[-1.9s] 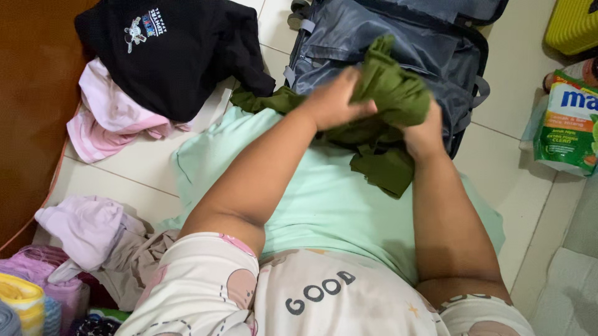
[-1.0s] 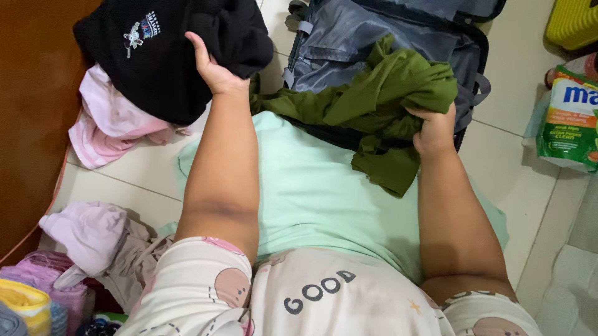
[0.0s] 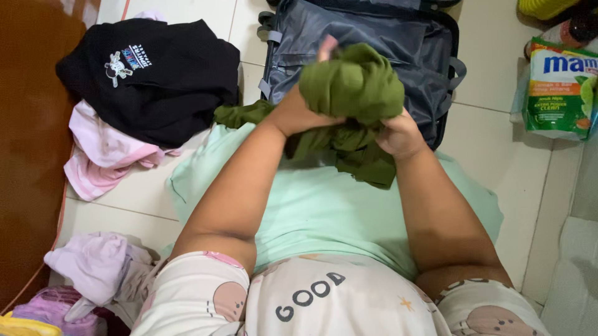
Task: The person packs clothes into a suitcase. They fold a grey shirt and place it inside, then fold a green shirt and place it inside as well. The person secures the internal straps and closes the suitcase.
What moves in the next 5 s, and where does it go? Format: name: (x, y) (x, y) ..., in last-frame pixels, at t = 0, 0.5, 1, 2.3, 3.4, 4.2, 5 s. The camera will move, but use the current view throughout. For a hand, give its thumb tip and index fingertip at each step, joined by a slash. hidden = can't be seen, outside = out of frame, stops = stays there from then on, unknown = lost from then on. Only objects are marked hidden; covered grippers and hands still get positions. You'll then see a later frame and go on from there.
olive green shirt: (350, 101) (143, 64) (184, 81) stops
black suitcase with grey lining and straps: (364, 45) (357, 77) (364, 79) (367, 83) (362, 84) stops
left hand: (342, 122)/(342, 62) (114, 74)/(125, 48) (322, 97)/(319, 69) (315, 70)/(302, 72) (342, 132)/(343, 96) (277, 74)/(275, 71) (273, 74)/(272, 76)
right hand: (376, 114)/(358, 82) (425, 78)/(434, 66) (401, 94)/(412, 93) (389, 88)/(414, 74) (386, 107)/(387, 98) (363, 106)/(359, 90) (350, 116)/(360, 89)

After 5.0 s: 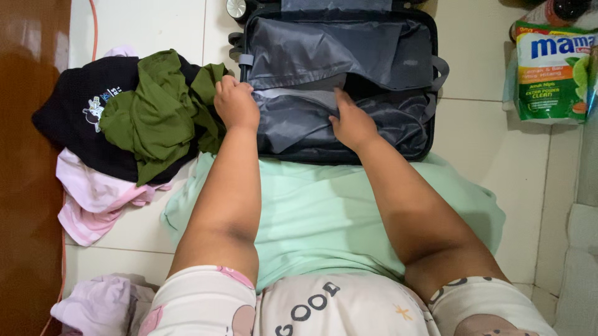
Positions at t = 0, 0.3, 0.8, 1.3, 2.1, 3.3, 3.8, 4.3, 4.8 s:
left hand: (250, 88)/(249, 90) (252, 85)/(244, 90) (257, 82)/(248, 89) (252, 77)/(240, 75) (298, 94)/(300, 77) (274, 83)/(275, 72) (318, 112)/(311, 79) (296, 86)/(290, 73) (333, 130)/(315, 75)
right hand: (331, 117)/(337, 89) (332, 110)/(335, 96) (282, 114)/(275, 103) (265, 92)/(262, 88) (353, 73)/(349, 73) (428, 84)/(427, 82) (345, 116)/(351, 77) (349, 101)/(356, 76) (348, 96)/(350, 68)

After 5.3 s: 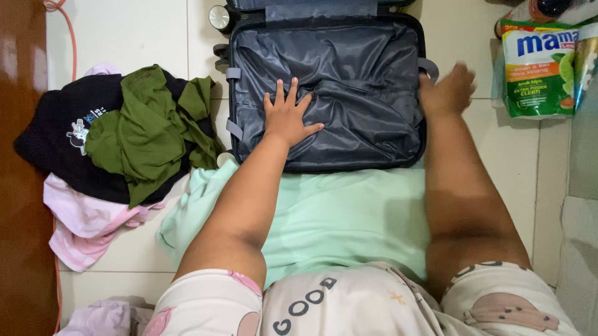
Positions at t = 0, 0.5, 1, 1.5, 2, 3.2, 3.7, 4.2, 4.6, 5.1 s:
right hand: (423, 79)/(447, 69) (433, 75)/(435, 83) (441, 88)/(454, 94) (457, 53)/(454, 62) (428, 50)/(428, 44) (417, 95)/(421, 96) (353, 96)/(360, 94) (423, 95)/(428, 84) (425, 70)/(421, 74) (483, 51)/(479, 61)

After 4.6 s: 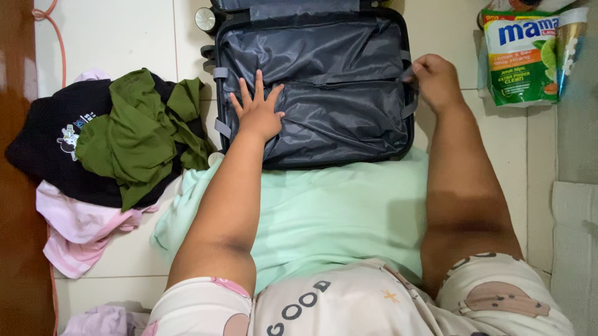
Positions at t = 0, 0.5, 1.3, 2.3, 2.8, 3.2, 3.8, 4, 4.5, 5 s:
left hand: (281, 116)/(282, 86) (281, 116)/(282, 86) (278, 124)/(273, 91) (280, 122)/(277, 96) (292, 98)/(296, 86) (313, 114)/(298, 88) (311, 97)/(306, 70) (321, 92)/(323, 76) (409, 237)/(423, 233) (207, 68)/(206, 70)
right hand: (412, 64)/(408, 69) (467, 43)/(464, 54) (300, 90)/(326, 81) (410, 69)/(407, 72) (337, 111)/(331, 82) (340, 108)/(338, 78) (423, 89)/(420, 91) (414, 56)/(414, 52) (366, 70)/(380, 64) (404, 61)/(419, 55)

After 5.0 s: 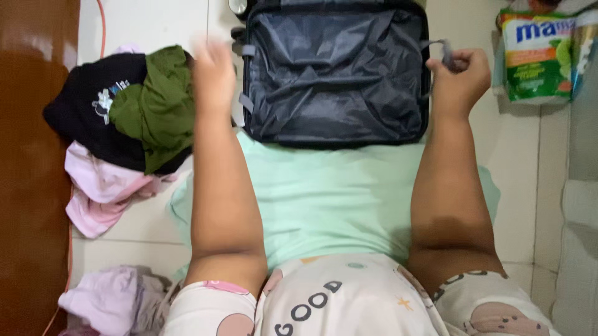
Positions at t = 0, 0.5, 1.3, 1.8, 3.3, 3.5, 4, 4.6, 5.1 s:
black suitcase with grey lining and straps: (336, 75) (331, 74) (336, 78) (334, 78) (327, 82) (326, 83) (326, 80) stops
left hand: (225, 50)/(223, 52) (201, 74)/(202, 69) (222, 58)/(213, 59) (199, 55)/(198, 52) (342, 97)/(348, 95) (344, 97)/(348, 94) (351, 97)/(349, 94) (348, 88)/(345, 89) (339, 95)/(337, 92)
right hand: (432, 60)/(449, 56) (422, 70)/(438, 54) (402, 74)/(402, 59) (429, 58)/(427, 51) (390, 84)/(387, 85) (365, 101)/(368, 95) (362, 106)/(369, 100) (384, 80)/(387, 77) (423, 69)/(422, 68)

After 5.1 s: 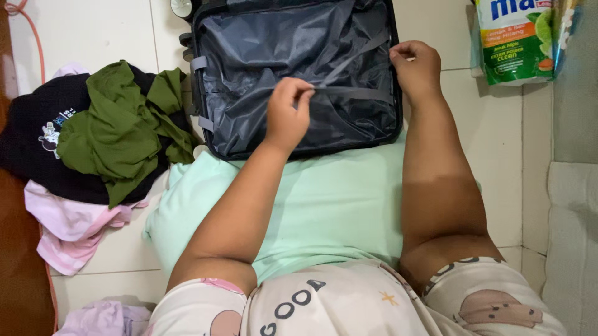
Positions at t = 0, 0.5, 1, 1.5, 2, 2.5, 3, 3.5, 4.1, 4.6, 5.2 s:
left hand: (310, 91)/(307, 89) (338, 117)/(344, 113) (330, 103)/(334, 98) (328, 97)/(332, 90) (332, 99)/(334, 89) (345, 103)/(344, 84) (339, 100)/(332, 102) (343, 100)/(334, 81) (347, 100)/(337, 84) (343, 98)/(339, 81) (339, 93)/(343, 78)
right hand: (393, 55)/(392, 53) (373, 59)/(379, 60) (352, 72)/(358, 72) (348, 70)/(353, 65) (350, 73)/(351, 58) (353, 78)/(354, 53) (353, 77)/(358, 52) (348, 75)/(350, 49) (348, 71)/(351, 47) (349, 70)/(353, 50) (357, 71)/(358, 49)

